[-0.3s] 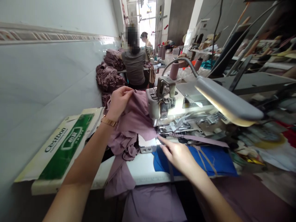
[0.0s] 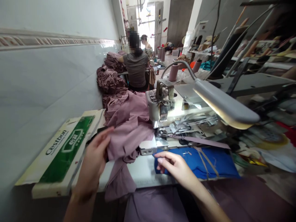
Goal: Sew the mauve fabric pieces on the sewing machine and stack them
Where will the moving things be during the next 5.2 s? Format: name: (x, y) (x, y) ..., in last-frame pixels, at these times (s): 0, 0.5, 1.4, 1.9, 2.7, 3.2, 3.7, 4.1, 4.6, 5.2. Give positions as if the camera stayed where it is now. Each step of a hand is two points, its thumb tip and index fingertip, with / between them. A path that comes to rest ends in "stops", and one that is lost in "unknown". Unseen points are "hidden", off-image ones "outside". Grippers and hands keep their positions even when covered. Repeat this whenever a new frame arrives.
mauve fabric piece: (139, 129) (140, 144) (150, 156) (147, 154) (144, 174) (150, 170) (151, 168) (150, 161) (145, 150) (144, 137)
right hand: (158, 158)/(154, 156) (149, 168)/(145, 164) (165, 171)/(169, 177) (168, 164)/(164, 164) outside unknown

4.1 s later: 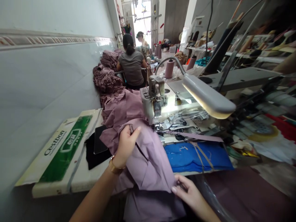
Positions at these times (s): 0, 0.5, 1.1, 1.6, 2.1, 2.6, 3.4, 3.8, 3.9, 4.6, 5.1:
mauve fabric piece: (147, 157) (142, 147) (140, 133) (141, 145) (137, 132) (134, 130) (128, 119) (122, 128) stops
mauve fabric piece: (152, 207) (152, 207) (152, 207) (152, 207) (152, 207) (152, 207) (152, 207) (153, 198) (154, 202) (144, 199) (141, 173)
left hand: (140, 127)/(138, 130) (139, 117)/(140, 104) (140, 142)/(136, 143) (131, 133)/(131, 138) (131, 112)/(130, 115) (153, 149)/(154, 140) (143, 123)/(147, 120) (155, 207)/(163, 202) (153, 198)/(160, 189) (151, 172)/(151, 166) (144, 143)/(147, 143)
right hand: (171, 188)/(173, 188) (162, 164)/(163, 168) (157, 151)/(159, 154) (165, 169)/(162, 168) (157, 148)/(157, 151) (164, 155)/(161, 150) (160, 154)/(155, 150) (164, 188)/(159, 180) (162, 182)/(158, 179) (165, 187)/(164, 183) (155, 164)/(155, 164)

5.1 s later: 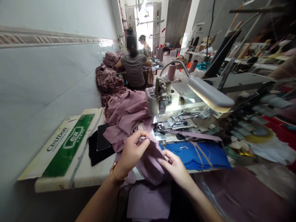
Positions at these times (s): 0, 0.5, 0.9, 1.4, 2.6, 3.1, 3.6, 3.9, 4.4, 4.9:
mauve fabric piece: (152, 160) (155, 168) (160, 167) (160, 166) (159, 176) (160, 170) (154, 167) (153, 162) (149, 150) (146, 140)
left hand: (149, 139)/(151, 139) (155, 140)/(160, 137) (154, 143)/(162, 137) (153, 139)/(159, 135) (141, 176)/(145, 172) (149, 163)/(162, 164) (141, 166)/(145, 159) (146, 143)/(146, 136) (146, 120)/(144, 113) unknown
right hand: (158, 160)/(157, 160) (158, 151)/(158, 158) (162, 162)/(158, 156) (164, 158)/(159, 154) (172, 184)/(169, 194) (169, 184)/(161, 172) (179, 199)/(177, 204) (173, 185)/(169, 178) (164, 162)/(161, 158) (158, 147)/(155, 146)

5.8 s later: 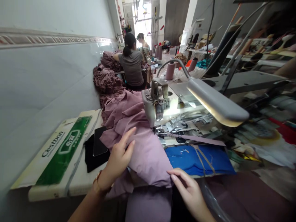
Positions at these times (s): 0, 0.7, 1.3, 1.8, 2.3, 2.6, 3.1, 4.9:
mauve fabric piece: (147, 154) (137, 133) (128, 136) (143, 148) (148, 165) (151, 163) (146, 158) (152, 171)
left hand: (134, 142)/(135, 128) (131, 107)/(133, 100) (109, 139)/(112, 127) (145, 159)/(152, 154) (152, 147)/(159, 142) (151, 143)/(159, 139) (140, 133)/(140, 129) (144, 172)/(148, 169)
right hand: (172, 175)/(168, 174) (162, 149)/(157, 143) (154, 154)/(150, 152) (153, 171)/(152, 172) (161, 161)/(161, 150) (161, 160)/(160, 157) (158, 155)/(158, 151) unknown

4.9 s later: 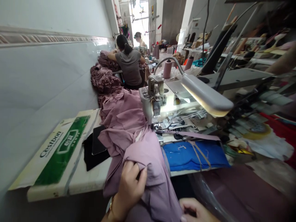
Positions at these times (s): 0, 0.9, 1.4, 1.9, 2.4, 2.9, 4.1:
mauve fabric piece: (150, 166) (148, 149) (141, 143) (139, 133) (134, 127) (130, 120) (125, 116)
mauve fabric piece: (145, 197) (145, 197) (145, 197) (145, 197) (145, 197) (145, 197) (152, 206)
left hand: (142, 168)/(147, 165) (142, 125)/(136, 109) unknown

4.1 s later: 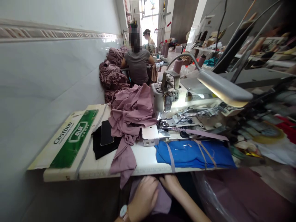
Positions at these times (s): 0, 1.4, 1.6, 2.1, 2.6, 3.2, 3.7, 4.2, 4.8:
mauve fabric piece: (156, 197) (158, 167) (157, 165) (158, 162) (160, 168) (166, 163) (167, 158) (166, 168) (162, 169)
left hand: (157, 192)/(163, 184) (159, 146)/(156, 137) (157, 145)/(156, 141) (158, 145)/(166, 138) (156, 140)/(167, 135) (155, 136)/(162, 131) (153, 131)/(157, 127) (154, 178)/(160, 189) (146, 171)/(151, 164)
right hand: (162, 176)/(158, 172) (162, 146)/(159, 146) (163, 142)/(160, 142) (164, 135)/(164, 136) (165, 172)/(165, 157) (170, 160)/(165, 153) (169, 150)/(164, 148) (173, 162)/(167, 166) (173, 168)/(164, 159)

